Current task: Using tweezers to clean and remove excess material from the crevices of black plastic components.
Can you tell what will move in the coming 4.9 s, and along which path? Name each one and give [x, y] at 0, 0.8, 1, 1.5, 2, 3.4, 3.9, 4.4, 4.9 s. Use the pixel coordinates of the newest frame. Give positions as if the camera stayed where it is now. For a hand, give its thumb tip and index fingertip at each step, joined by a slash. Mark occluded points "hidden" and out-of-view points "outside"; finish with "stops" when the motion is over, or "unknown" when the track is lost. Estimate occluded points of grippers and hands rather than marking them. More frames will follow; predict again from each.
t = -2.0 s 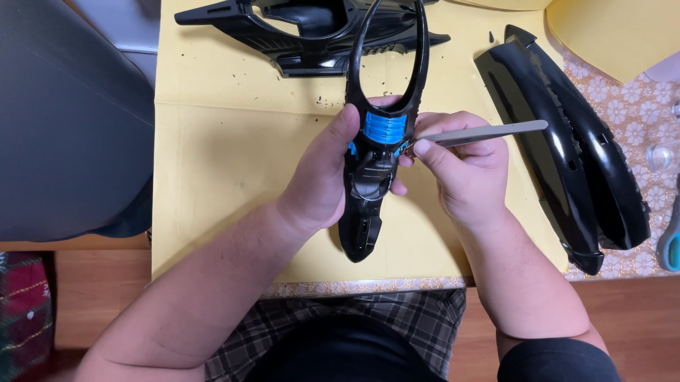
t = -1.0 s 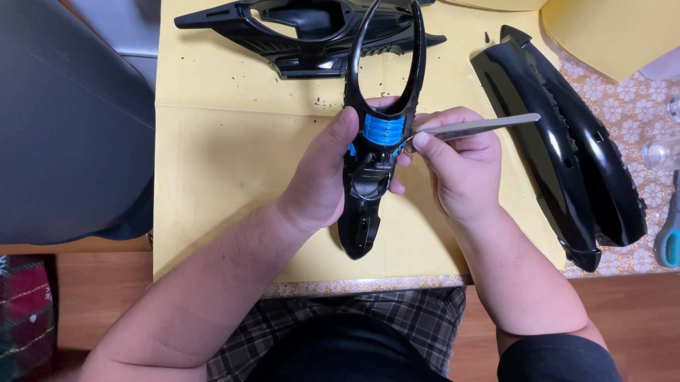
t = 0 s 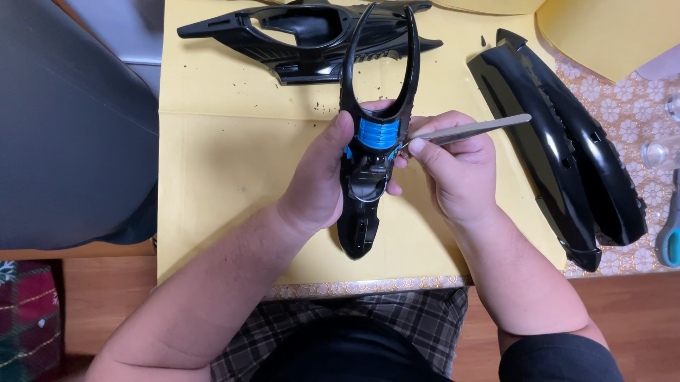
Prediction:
black pronged plastic part with blue accents: [371, 152] [370, 153] [349, 125] [364, 144] [369, 150] [383, 156] [378, 154] stops
silver tweezers: [465, 131] [475, 127] [436, 135] hidden hidden hidden [413, 166] stops
left hand: [347, 115]/[399, 108] [345, 118]/[393, 106] [322, 92]/[368, 80] [337, 110]/[383, 103] [352, 118]/[383, 101] [367, 151]/[394, 105] [350, 138]/[392, 101] [358, 143]/[390, 103] [338, 133]/[386, 105]
right hand: [410, 143]/[414, 142] [415, 143]/[423, 142] [434, 160]/[431, 166] [399, 155]/[392, 115] [397, 155]/[404, 117] [395, 149]/[394, 148] [413, 134]/[411, 144] [395, 153]/[396, 151] [419, 142]/[416, 149]

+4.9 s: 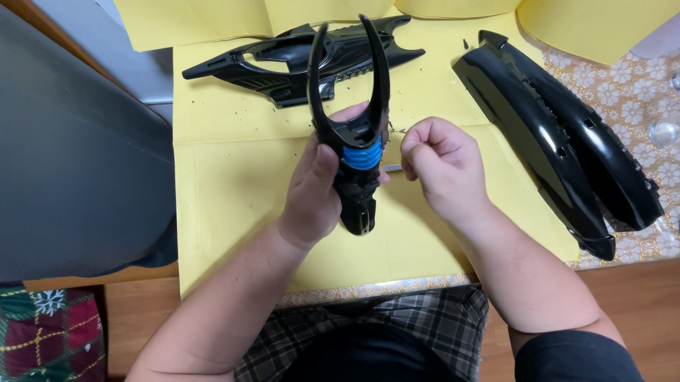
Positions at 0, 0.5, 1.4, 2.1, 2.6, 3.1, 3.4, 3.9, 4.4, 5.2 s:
black pronged plastic part with blue accents: [358, 161] [367, 164] [365, 161] [357, 154] [362, 154] [356, 150] [345, 144] [344, 140] [353, 146] [354, 147]
silver tweezers: [394, 168] [394, 168] [394, 168] [394, 168] [394, 168] [394, 168] [396, 169] [481, 105] [419, 135] [416, 137]
left hand: [321, 144]/[365, 115] [337, 156]/[369, 117] [332, 147]/[365, 113] [314, 126]/[377, 119] [336, 134]/[376, 112] [324, 115]/[383, 120] [314, 107]/[374, 124] [311, 103]/[375, 116] [321, 112]/[387, 134] [323, 110]/[386, 137]
right hand: [408, 145]/[405, 153] [384, 162]/[385, 157] [388, 155]/[386, 164] [394, 154]/[390, 154] [384, 158]/[382, 163] [426, 136]/[426, 146] [397, 180]/[397, 163] [480, 108]/[481, 108] [431, 138]/[430, 127] [427, 139]/[424, 130]

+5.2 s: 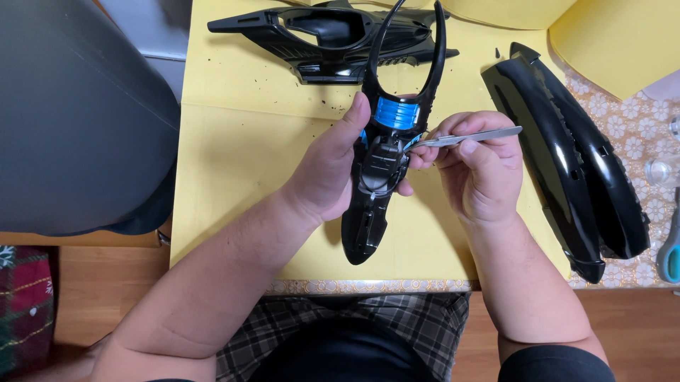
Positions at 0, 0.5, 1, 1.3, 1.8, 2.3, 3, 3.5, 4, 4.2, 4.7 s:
black pronged plastic part with blue accents: [389, 139] [391, 142] [389, 139] [394, 145] [391, 145] [390, 140] [396, 153] stops
silver tweezers: [464, 138] [463, 138] [489, 143] [488, 142] [485, 141] hidden hidden hidden hidden hidden hidden
left hand: [365, 94]/[423, 134] [368, 98]/[427, 136] [362, 96]/[425, 121] [373, 104]/[426, 135] [368, 100]/[418, 133] [366, 98]/[418, 109] [380, 114]/[421, 125] [373, 115]/[422, 124] [372, 114]/[426, 125] [371, 114]/[425, 125] [377, 115]/[424, 125]
right hand: [462, 143]/[460, 133] [454, 143]/[454, 136] [515, 124]/[497, 130] [414, 168]/[417, 157] [403, 188]/[410, 160] [444, 154]/[444, 149] [404, 167]/[405, 132] stops

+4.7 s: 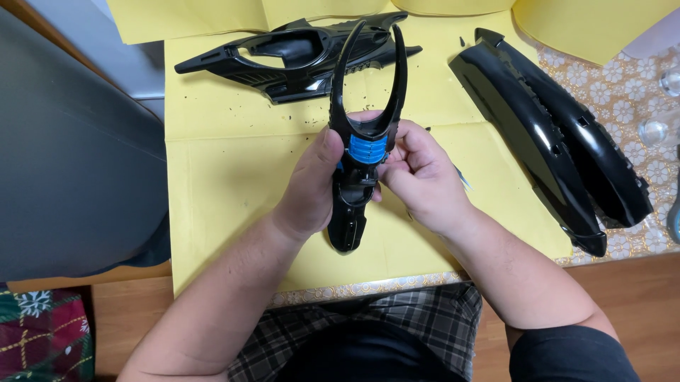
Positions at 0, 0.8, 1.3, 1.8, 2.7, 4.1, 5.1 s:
left hand: [331, 127]/[382, 128] [337, 122]/[379, 122] [336, 123]/[378, 126] [341, 126]/[378, 126] [344, 132]/[379, 133] [342, 136]/[380, 134] [345, 141]/[381, 136]
right hand: [378, 172]/[368, 136] [373, 169]/[365, 135] [372, 170]/[363, 137] [375, 165]/[365, 136] [366, 168]/[357, 145] [371, 171]/[357, 155] [387, 167]/[388, 165]

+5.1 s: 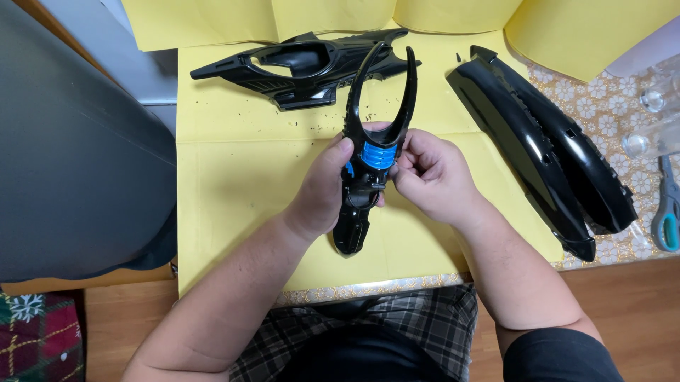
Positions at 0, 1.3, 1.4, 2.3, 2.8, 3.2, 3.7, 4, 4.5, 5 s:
black pronged plastic part with blue accents: [372, 168] [370, 166] [369, 166] [367, 161] [364, 159] [368, 162] [364, 158] [334, 127] [345, 129] [362, 143]
left hand: [353, 142]/[385, 139] [352, 141]/[386, 135] [351, 139]/[383, 134] [351, 132]/[385, 131] [344, 130]/[381, 140] [349, 136]/[382, 135] [345, 126]/[382, 135] [307, 98]/[356, 105] [333, 114]/[347, 102] [356, 134]/[367, 115]
right hand: [389, 170]/[391, 168] [379, 168]/[374, 156] [379, 169]/[374, 156] [371, 173]/[368, 150] [401, 151]/[384, 147] [380, 171]/[374, 143] [379, 175]/[368, 139] [430, 141]/[415, 145] [389, 137]/[384, 147] [373, 143]/[370, 117]

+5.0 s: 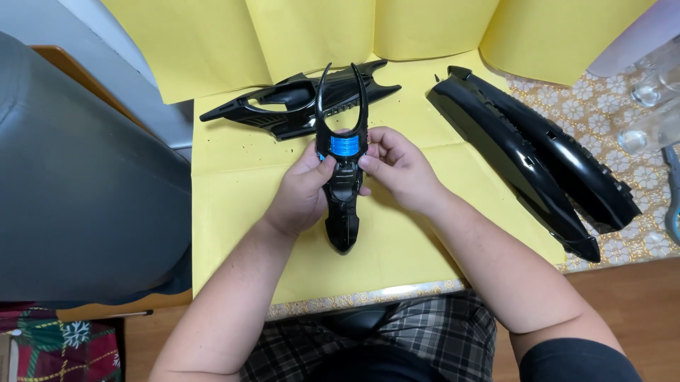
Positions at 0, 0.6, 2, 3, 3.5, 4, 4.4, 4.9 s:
black pronged plastic part with blue accents: [343, 162] [316, 151] [345, 120] [298, 150] [320, 161] [322, 152] [320, 150] [311, 149]
left hand: [333, 155]/[343, 138] [303, 149]/[321, 124] [270, 133]/[279, 92] [252, 128]/[278, 100] [279, 130]/[303, 106] [308, 142]/[313, 114] [280, 128]/[295, 106] [276, 134]/[289, 101]
right hand: [356, 162]/[351, 140] [394, 127]/[390, 135] [407, 130]/[404, 92] [397, 136]/[390, 153] [332, 221]/[323, 193] [338, 213]/[337, 161] [351, 197]/[338, 162] [354, 183]/[342, 159]

